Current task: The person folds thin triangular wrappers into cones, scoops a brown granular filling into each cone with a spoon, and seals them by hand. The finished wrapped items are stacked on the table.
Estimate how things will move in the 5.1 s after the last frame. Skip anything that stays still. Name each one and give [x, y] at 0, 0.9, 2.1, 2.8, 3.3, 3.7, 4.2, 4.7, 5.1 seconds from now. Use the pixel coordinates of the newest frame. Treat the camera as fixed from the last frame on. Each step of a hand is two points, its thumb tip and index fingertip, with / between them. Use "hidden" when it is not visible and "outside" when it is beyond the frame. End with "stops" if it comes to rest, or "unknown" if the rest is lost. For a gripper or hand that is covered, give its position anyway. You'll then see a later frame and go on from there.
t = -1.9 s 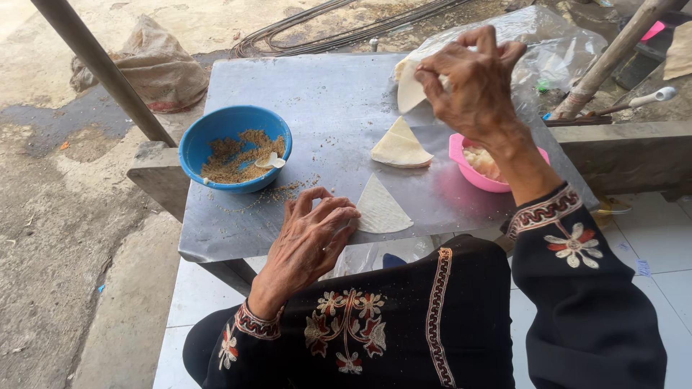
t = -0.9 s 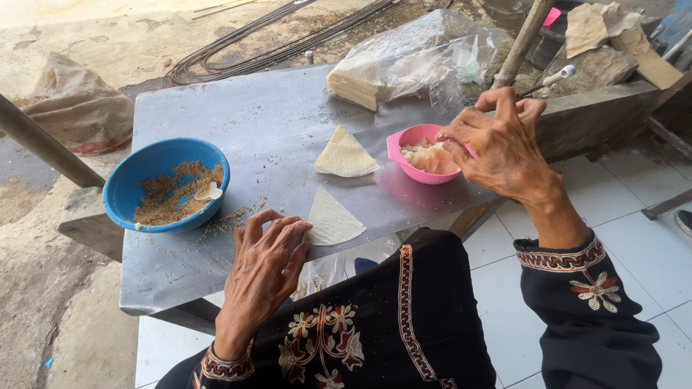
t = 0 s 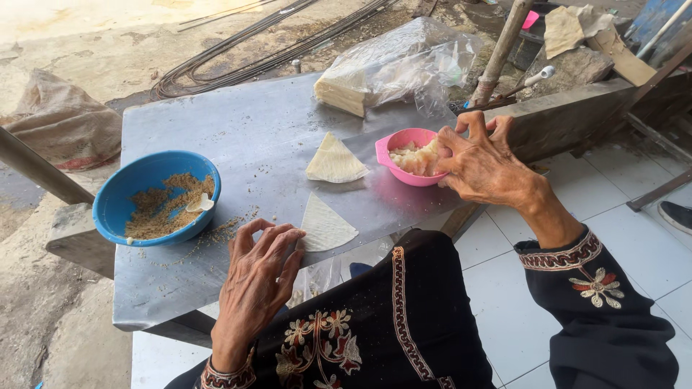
left hand: [297, 257]/[302, 232] [298, 265]/[302, 251] [294, 270]/[300, 256] [294, 271]/[299, 257] [290, 276]/[308, 252] [292, 276]/[306, 254] [292, 274]/[302, 258] [309, 279]/[304, 257] [312, 286]/[308, 259]
right hand: [445, 186]/[446, 176] [333, 211]/[306, 197] [344, 229]/[310, 208] [353, 225]/[324, 214] [356, 236]/[337, 224] [347, 237]/[333, 216] [359, 224]/[339, 213] [348, 222]/[316, 212] [352, 219]/[323, 206]

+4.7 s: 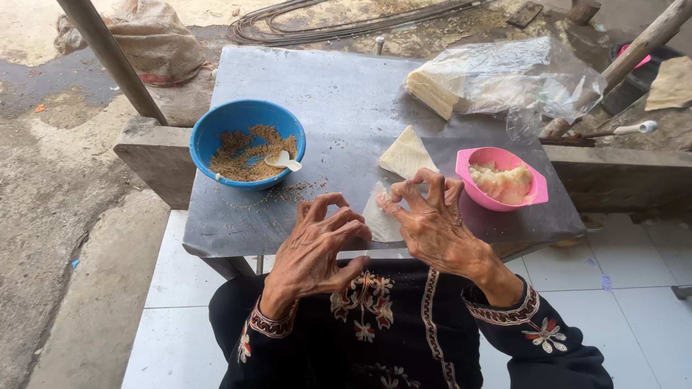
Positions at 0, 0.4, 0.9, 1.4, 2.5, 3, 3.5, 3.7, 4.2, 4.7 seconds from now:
white plastic spoon: [285, 161] [285, 161] [285, 161] [285, 161] [267, 162] [304, 137] [312, 148] [349, 169] [412, 214] [409, 220]
left hand: [364, 263]/[365, 241] [366, 270]/[367, 244] [364, 274]/[365, 247] [358, 274]/[366, 237] [245, 193]/[177, 160] [255, 195]/[201, 163] [338, 230]/[326, 210] [349, 240]/[332, 215] [357, 244]/[351, 228] [355, 244]/[353, 234]
right hand: [411, 221]/[384, 203] [414, 219]/[392, 199] [412, 215]/[379, 203] [412, 224]/[381, 209] [292, 147]/[286, 150] [335, 126]/[327, 128] [347, 137]/[339, 141] [394, 162]/[381, 165] [452, 219]/[444, 212] [446, 237]/[441, 224]

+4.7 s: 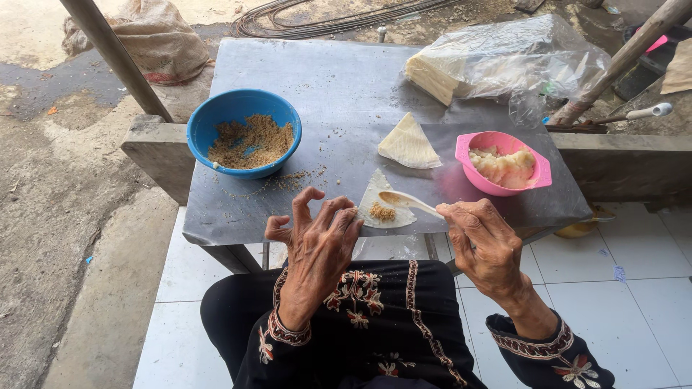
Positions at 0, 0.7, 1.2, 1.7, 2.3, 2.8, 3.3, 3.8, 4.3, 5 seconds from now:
thin triangular wrapper: [382, 205] [382, 205] [384, 205] [382, 203] [385, 203] [384, 200] [385, 198] [382, 193] stops
white plastic spoon: [411, 202] [272, 162] stops
left hand: [357, 227]/[354, 217] [358, 223]/[353, 212] [358, 221]/[361, 214] [373, 224]/[371, 214] [366, 220]/[376, 208] [375, 227]/[382, 218] [370, 216]/[376, 207] [375, 212]/[381, 203] [378, 205]/[380, 198] [374, 205]/[378, 197]
right hand: [448, 217]/[441, 204] [308, 172]/[285, 127] [413, 226]/[415, 215] [401, 222]/[398, 211] [406, 224]/[404, 208] [398, 221]/[398, 203] [389, 239]/[386, 210] [390, 202]/[389, 193] stops

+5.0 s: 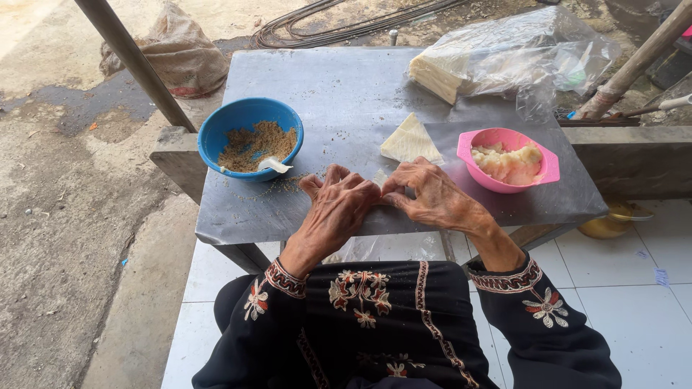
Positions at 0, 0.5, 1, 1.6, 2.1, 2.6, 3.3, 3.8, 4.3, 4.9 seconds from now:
thin triangular wrapper: [382, 189] [380, 184] [376, 184] [379, 180] [377, 174] [373, 168] [373, 154] [413, 289] hidden hidden
left hand: [375, 203]/[379, 194] [376, 201]/[376, 191] [370, 199]/[375, 184] [371, 193]/[378, 185] [369, 194]/[381, 173] [342, 186]/[366, 155] [346, 186]/[361, 147] [360, 191]/[373, 155] stops
right hand: [387, 199]/[385, 191] [385, 200]/[381, 190] [384, 195]/[382, 184] [382, 187]/[384, 179] [385, 181]/[385, 174] [393, 181]/[383, 165] [382, 164]/[384, 154] [426, 276]/[407, 272] [387, 222]/[388, 214] [420, 188]/[420, 178]

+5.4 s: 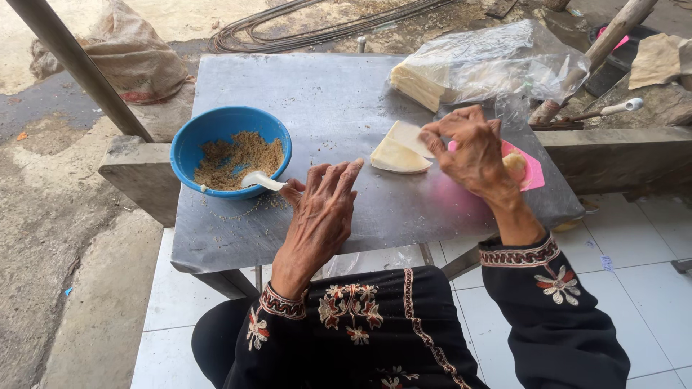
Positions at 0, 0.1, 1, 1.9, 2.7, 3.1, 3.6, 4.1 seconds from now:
thin triangular wrapper: [411, 137] [421, 131] [379, 209] [391, 211] stops
pink bowl of paste: [512, 168] [512, 168] [512, 168] [512, 168] [525, 163] stops
left hand: [349, 199]/[358, 160] [349, 194]/[357, 154] [355, 215]/[363, 169] [385, 222]/[390, 194] [400, 222]/[395, 186] [397, 223]/[392, 189] [392, 226]/[391, 209] [386, 234]/[385, 216]
right hand: [421, 135]/[425, 131] [430, 128]/[433, 123] [383, 243]/[383, 226] [408, 234]/[411, 220] [524, 209]/[523, 191] [532, 201]/[540, 182] [464, 217]/[444, 194] [415, 192]/[384, 177]

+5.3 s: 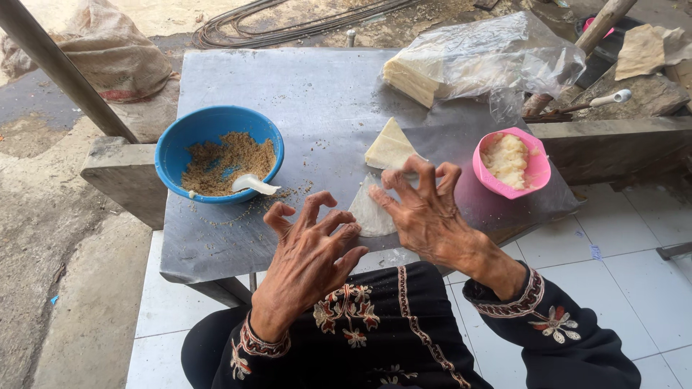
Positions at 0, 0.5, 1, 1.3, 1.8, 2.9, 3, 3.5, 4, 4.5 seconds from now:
white plastic spoon: [254, 185] [254, 185] [254, 185] [254, 185] [253, 168] [292, 128] [293, 130] [290, 128] [393, 172] [403, 199]
left hand: [367, 255]/[360, 235] [365, 258]/[356, 237] [364, 256]/[356, 233] [359, 252]/[352, 232] [358, 247]/[354, 220] [346, 228]/[342, 199] [348, 227]/[341, 197] [349, 225]/[342, 198] [352, 232]/[339, 213] [350, 229]/[345, 218]
right hand: [399, 209]/[377, 191] [411, 220]/[374, 208] [415, 246]/[396, 236] [293, 206]/[280, 164] [264, 142]/[263, 144] [316, 106]/[313, 108] [315, 105]/[311, 108] [315, 106]/[311, 109] [434, 158]/[425, 161] [443, 193]/[434, 189]

